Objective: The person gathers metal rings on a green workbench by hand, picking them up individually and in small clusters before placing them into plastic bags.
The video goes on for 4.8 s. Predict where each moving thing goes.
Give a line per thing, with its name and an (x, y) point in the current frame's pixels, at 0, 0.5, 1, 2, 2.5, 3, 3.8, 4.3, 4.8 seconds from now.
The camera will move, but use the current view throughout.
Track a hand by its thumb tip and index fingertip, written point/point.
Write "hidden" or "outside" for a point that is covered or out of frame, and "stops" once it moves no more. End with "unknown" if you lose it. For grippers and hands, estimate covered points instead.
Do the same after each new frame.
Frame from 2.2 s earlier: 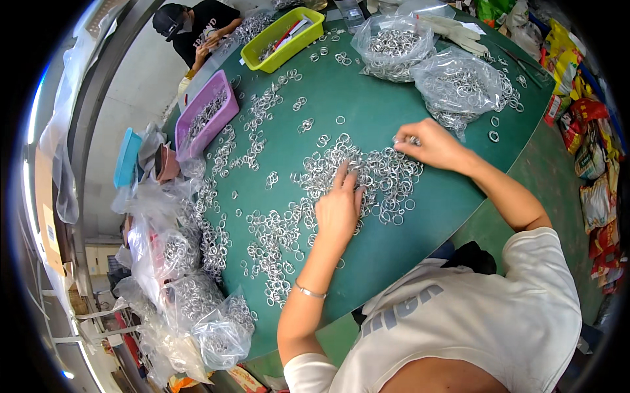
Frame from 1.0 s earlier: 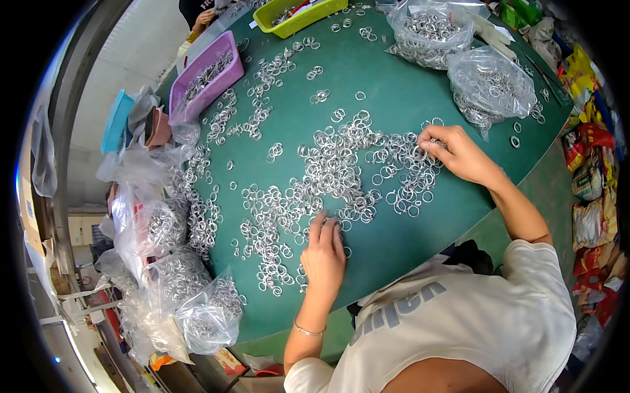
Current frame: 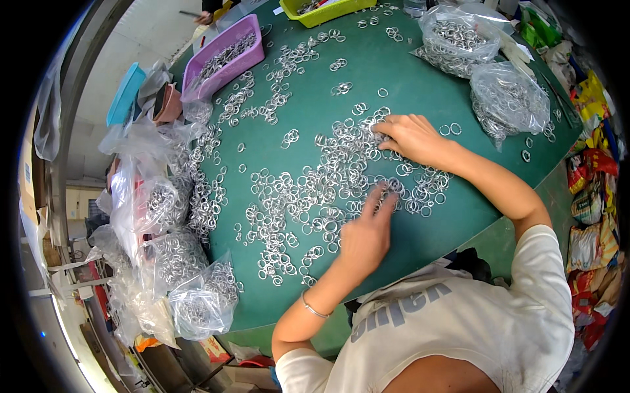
bunch of silver metal rings: hidden hidden hidden hidden hidden hidden (361, 214) (367, 227) (358, 212)
small cluster of silver metal rings: hidden hidden hidden hidden hidden hidden (270, 260) (258, 276) (246, 294)
left hand: (384, 217)/(391, 199) (341, 235)/(340, 226) (333, 245)/(328, 231) (345, 250)/(343, 234) (324, 245)/(323, 229) (317, 245)/(313, 229) (278, 268)/(269, 261) (202, 290)/(197, 291) (219, 271)/(236, 254)
right hand: (386, 148)/(381, 133) (444, 154)/(435, 142) (430, 151)/(421, 137) (386, 179)/(379, 171) (345, 183)/(337, 171) (328, 134)/(321, 126) (350, 225)/(340, 222) (349, 225)/(348, 231) (343, 178)/(331, 205)

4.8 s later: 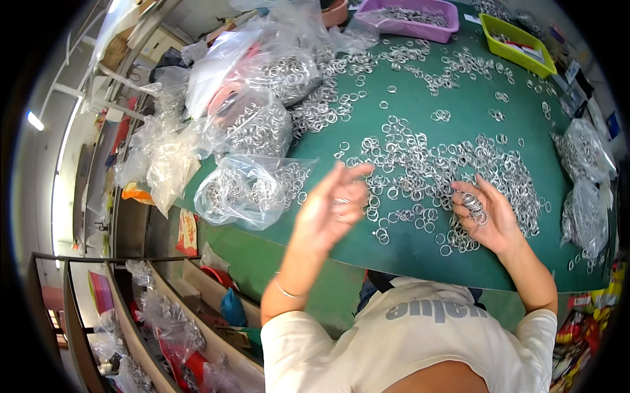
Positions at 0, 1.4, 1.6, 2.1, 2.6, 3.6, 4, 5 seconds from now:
bunch of silver metal rings: (472, 207) (483, 219) (486, 222) (484, 215) (484, 223) (491, 213) (493, 212) (493, 206)
small cluster of silver metal rings: (342, 201) hidden (320, 131) (235, 216) (308, 189) (315, 107) hidden hidden
left hand: (335, 162)/(365, 160) (291, 74)/(281, 58) (308, 116)/(308, 105) (225, 215)/(219, 203) (304, 181)/(302, 164) (314, 101)/(312, 86) (261, 62)/(264, 60) (279, 84)/(282, 80)
right hand: (481, 175)/(456, 187) (490, 194)/(478, 198) (490, 195)/(480, 199) (482, 193)/(474, 197) (482, 199)/(477, 208) (488, 195)/(484, 199) (488, 193)/(484, 196) (489, 189)/(485, 192)

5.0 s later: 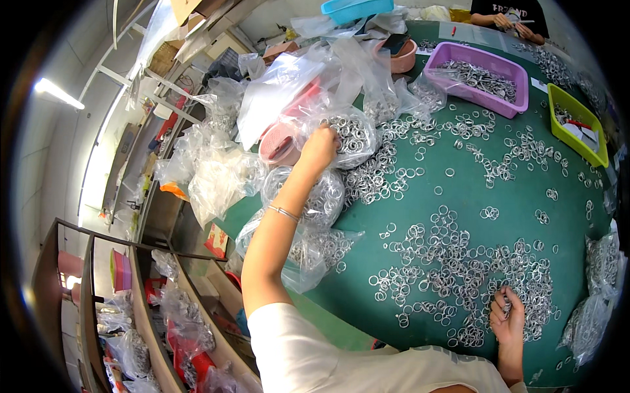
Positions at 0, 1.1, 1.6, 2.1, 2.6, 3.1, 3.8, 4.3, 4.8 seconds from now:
left hand: (332, 141)/(335, 136) (341, 123)/(342, 121) (341, 115)/(341, 120) (333, 126)/(337, 114) (329, 126)/(331, 123) (344, 125)/(342, 118) (330, 164)/(336, 158) (315, 171)/(315, 175) (348, 188)/(359, 180)

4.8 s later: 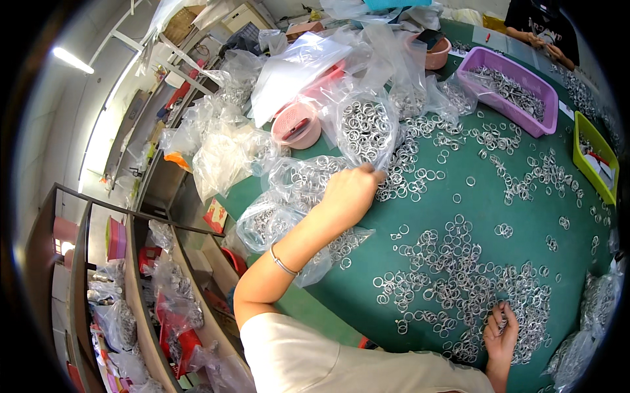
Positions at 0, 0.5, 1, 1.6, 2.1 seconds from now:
bunch of silver metal rings: (502, 322) (497, 324) (477, 336) (450, 330) (277, 273)
small cluster of silver metal rings: hidden (400, 264) (438, 321) (449, 320) (276, 268)
left hand: (366, 183)/(377, 175) (407, 239)/(421, 239) (434, 300)/(456, 289) (447, 306)/(459, 305) (267, 255)/(273, 248)
right hand: (508, 305)/(503, 306) (516, 307)/(502, 300) (504, 324)/(488, 311) (485, 356)/(476, 339) (473, 331)/(469, 327)

